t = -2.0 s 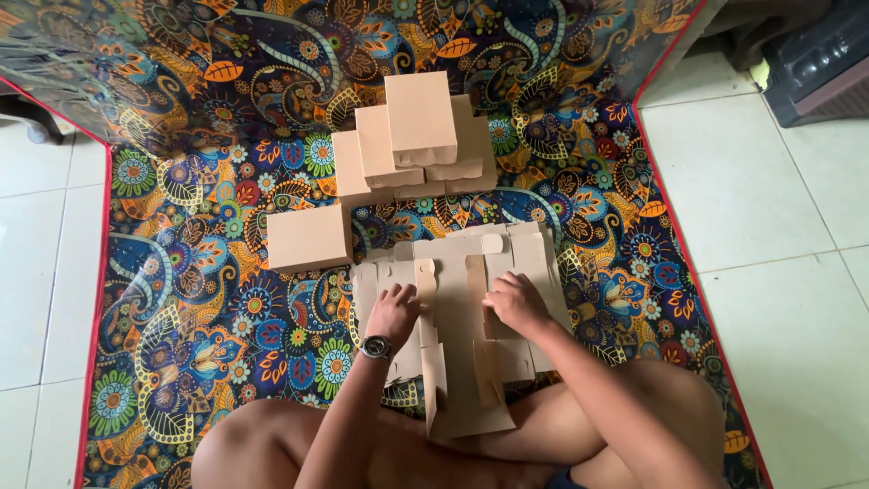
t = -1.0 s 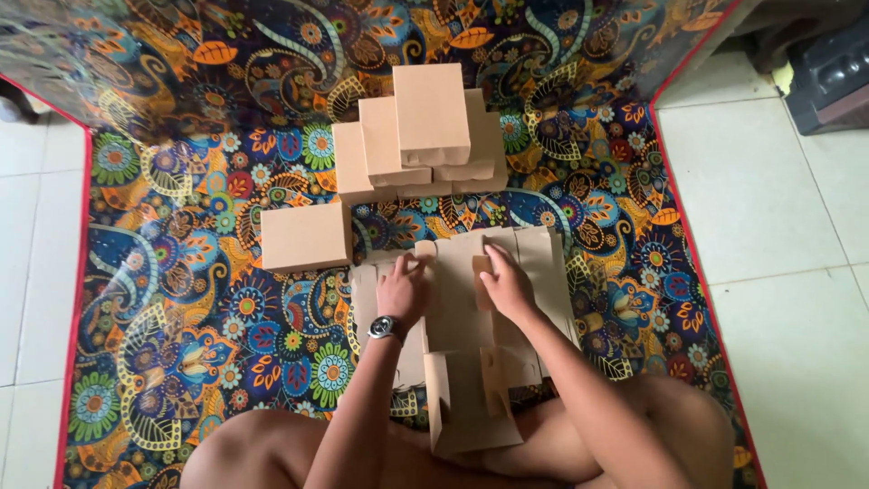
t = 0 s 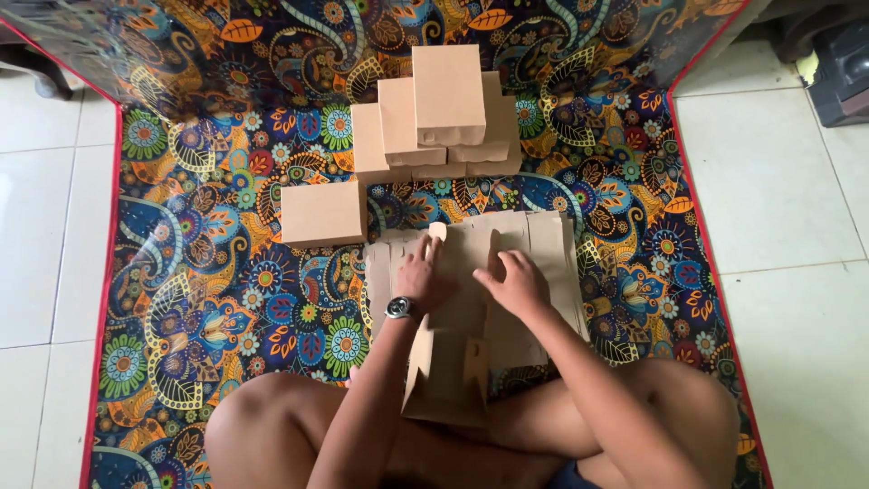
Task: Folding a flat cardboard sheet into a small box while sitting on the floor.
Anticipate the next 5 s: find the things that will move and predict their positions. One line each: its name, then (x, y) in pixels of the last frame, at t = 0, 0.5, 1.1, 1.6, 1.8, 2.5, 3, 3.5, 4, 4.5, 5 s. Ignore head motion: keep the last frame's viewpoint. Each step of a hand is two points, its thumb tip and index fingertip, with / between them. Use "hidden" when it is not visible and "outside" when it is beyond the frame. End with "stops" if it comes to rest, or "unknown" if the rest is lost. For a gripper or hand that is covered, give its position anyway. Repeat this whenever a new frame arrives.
brown cardboard box blank with scalloped flaps: (452, 321) (478, 295) (477, 301) (480, 291) (478, 290) (476, 291) (474, 289) (489, 296) stops
left hand: (455, 284)/(437, 238) (435, 272)/(424, 242) (450, 410)/(448, 368) (450, 342)/(455, 336) (457, 336)/(462, 326) (448, 351)/(470, 327) (456, 366)/(466, 316) (454, 339)/(458, 338) (471, 339)/(470, 284) (462, 342)/(470, 287) (465, 343)/(464, 284)
right hand: (476, 274)/(501, 255) (526, 254)/(543, 221) (497, 391)/(504, 360) (516, 344)/(514, 337) (505, 342)/(510, 323) (498, 353)/(502, 321) (506, 373)/(492, 315) (519, 342)/(512, 343) (505, 313)/(510, 285) (509, 343)/(495, 282) (535, 331)/(501, 283)

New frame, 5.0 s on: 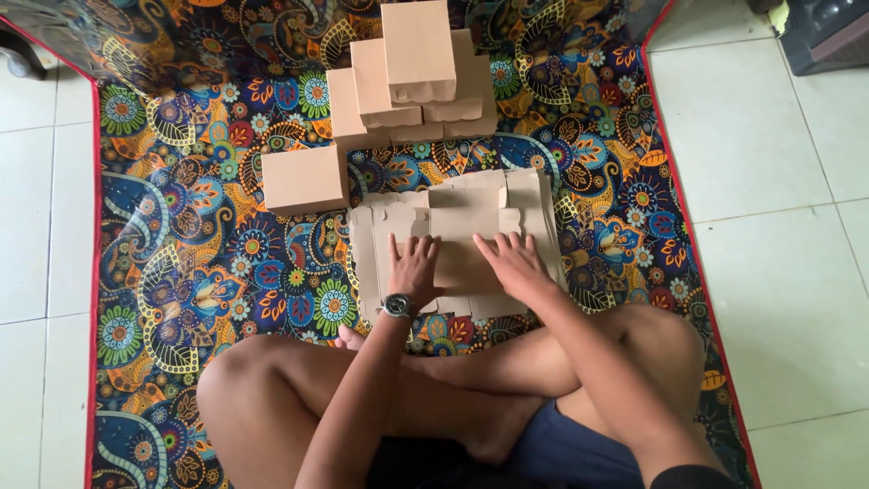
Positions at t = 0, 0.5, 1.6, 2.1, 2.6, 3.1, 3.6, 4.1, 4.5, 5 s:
brown cardboard box blank with scalloped flaps: (466, 247) (450, 256) (467, 249) (469, 257) (466, 258) (471, 262) (475, 269) (466, 254) (479, 243) (474, 253)
left hand: (444, 295)/(439, 238) (469, 327)/(442, 295) (414, 197)/(411, 188) (420, 219)/(421, 204) (432, 224)/(434, 224) (453, 284)/(451, 259) (453, 289)/(448, 256) (430, 208)/(419, 171) (432, 282)/(410, 259) (423, 287)/(413, 280)
right hand: (511, 280)/(476, 235) (475, 288)/(474, 275) (488, 178)/(495, 161) (483, 200)/(483, 189) (502, 214)/(501, 220) (431, 250)/(430, 233) (493, 236)/(505, 231) (517, 249)/(550, 216) (527, 248)/(530, 228) (454, 333)/(453, 328)

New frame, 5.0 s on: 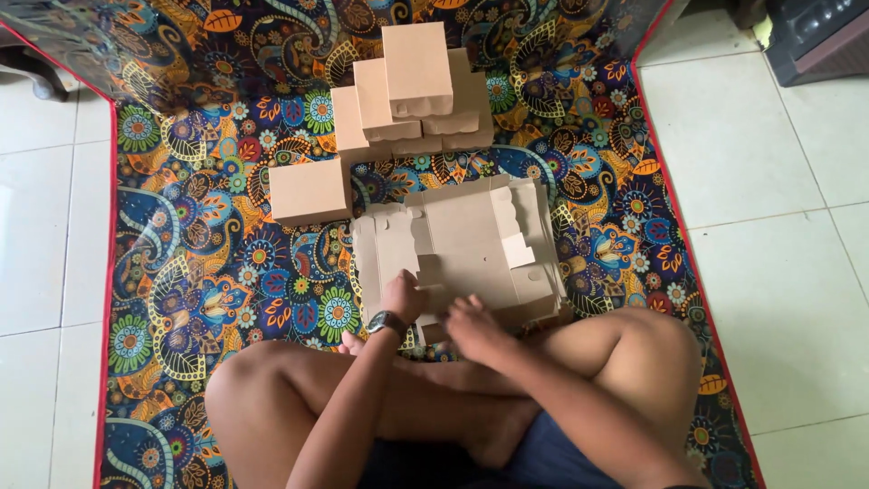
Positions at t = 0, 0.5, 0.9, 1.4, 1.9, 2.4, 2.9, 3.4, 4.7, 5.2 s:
brown cardboard box blank with scalloped flaps: (472, 259) (478, 249) (477, 243) (469, 249) (474, 250) (474, 249) (477, 251) (457, 245) (442, 234) (450, 233)
left hand: (425, 295)/(415, 288) (416, 289)/(409, 290) (421, 288)/(419, 280) (438, 304)/(430, 293) (440, 301)/(428, 293) (443, 309)/(441, 309) (456, 310)/(440, 301) (414, 288)/(401, 264) (463, 293)/(470, 284) (468, 292)/(475, 274)
right hand: (453, 335)/(452, 331) (440, 309)/(451, 319) (444, 298)/(453, 296) (442, 298)/(443, 300) (445, 297)/(443, 297) (447, 308)/(448, 298) (461, 312)/(455, 309) (511, 270)/(523, 245) (485, 286)/(487, 297) (482, 296)/(483, 291)

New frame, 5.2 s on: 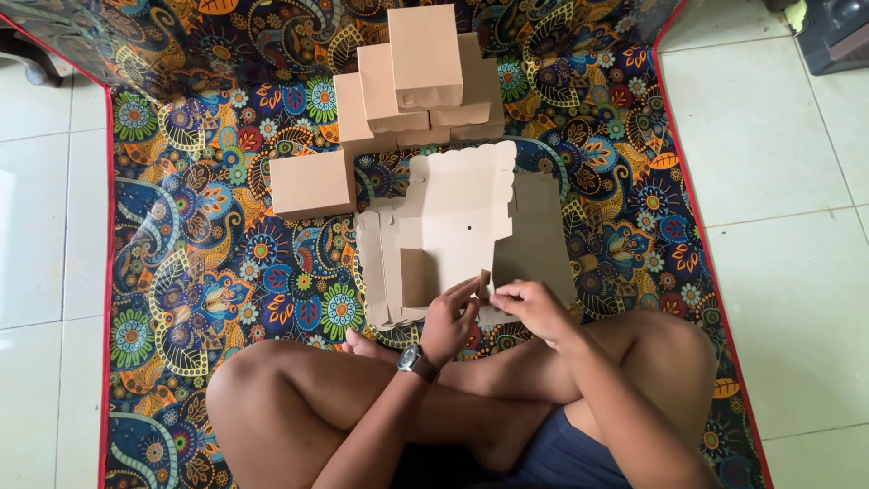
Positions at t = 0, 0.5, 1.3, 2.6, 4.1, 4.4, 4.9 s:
brown cardboard box blank with scalloped flaps: (458, 235) (454, 239) (502, 257) (494, 263) (463, 244) (458, 232) (426, 255)
left hand: (475, 298)/(483, 279) (462, 291)/(446, 254) (484, 339)/(503, 275) (454, 284)/(457, 291) (430, 258)/(434, 258) (413, 245)/(410, 238) (446, 270)/(447, 265)
right hand: (489, 301)/(490, 294) (477, 291)/(495, 266) (540, 251)/(525, 248) (463, 281)/(463, 280) (489, 266)/(492, 255) (498, 254)/(510, 228) (449, 318)/(476, 270)

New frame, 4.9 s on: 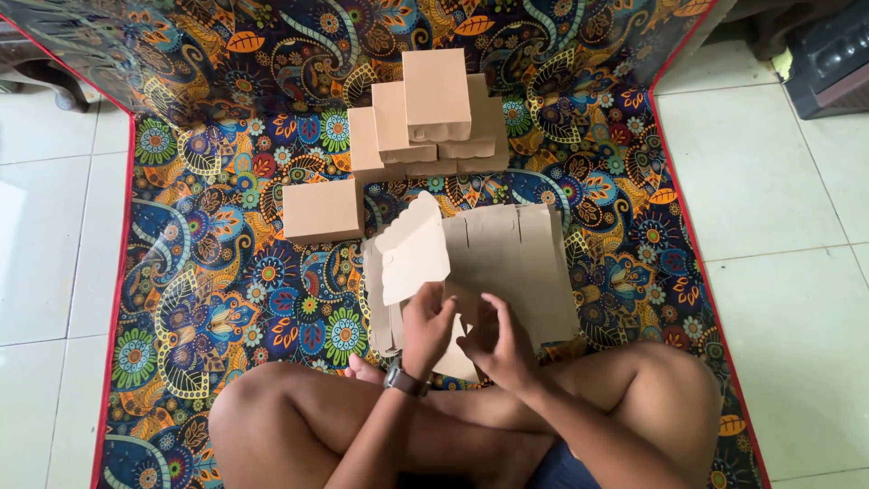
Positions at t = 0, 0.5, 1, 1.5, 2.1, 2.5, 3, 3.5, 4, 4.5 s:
brown cardboard box blank with scalloped flaps: (432, 283) (433, 289) (433, 292) (432, 294) (436, 294) (462, 277) (478, 293) (505, 305) (506, 299) (506, 297)
left hand: (452, 298)/(452, 292) (439, 301)/(441, 281) (475, 309)/(474, 300) (474, 314)/(471, 300) (470, 319)/(473, 301) (421, 288)/(408, 270) (441, 292)/(442, 279) (481, 301)/(485, 298) (477, 303)/(476, 300) (483, 307)/(481, 304)
right hand: (454, 345)/(481, 298) (487, 315)/(483, 314) (493, 300)/(485, 309) (481, 307)/(479, 311) (468, 307)/(477, 297) (491, 292)/(503, 277) (504, 292)/(502, 293) (518, 298)/(514, 307) (488, 305)/(492, 309) (487, 310)/(490, 313)

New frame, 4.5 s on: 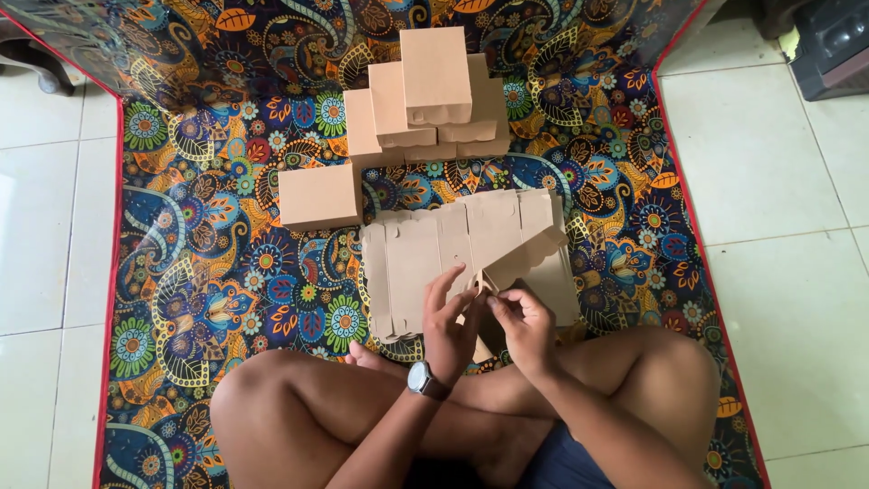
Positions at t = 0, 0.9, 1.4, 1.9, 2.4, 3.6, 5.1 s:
brown cardboard box blank with scalloped flaps: (505, 285) (514, 286) (511, 284) (499, 287) (476, 274) (455, 279) (479, 280)
left hand: (483, 296)/(480, 292) (494, 306)/(487, 292) (489, 303)/(480, 285) (462, 287)/(456, 270) (441, 274)/(421, 270) (481, 302)/(482, 291) (443, 283)/(421, 256)
right hand: (487, 299)/(489, 302) (491, 300)/(499, 304) (498, 288)/(497, 299) (518, 275)/(523, 273) (531, 265)/(525, 273) (495, 290)/(493, 293) (503, 289)/(515, 258)

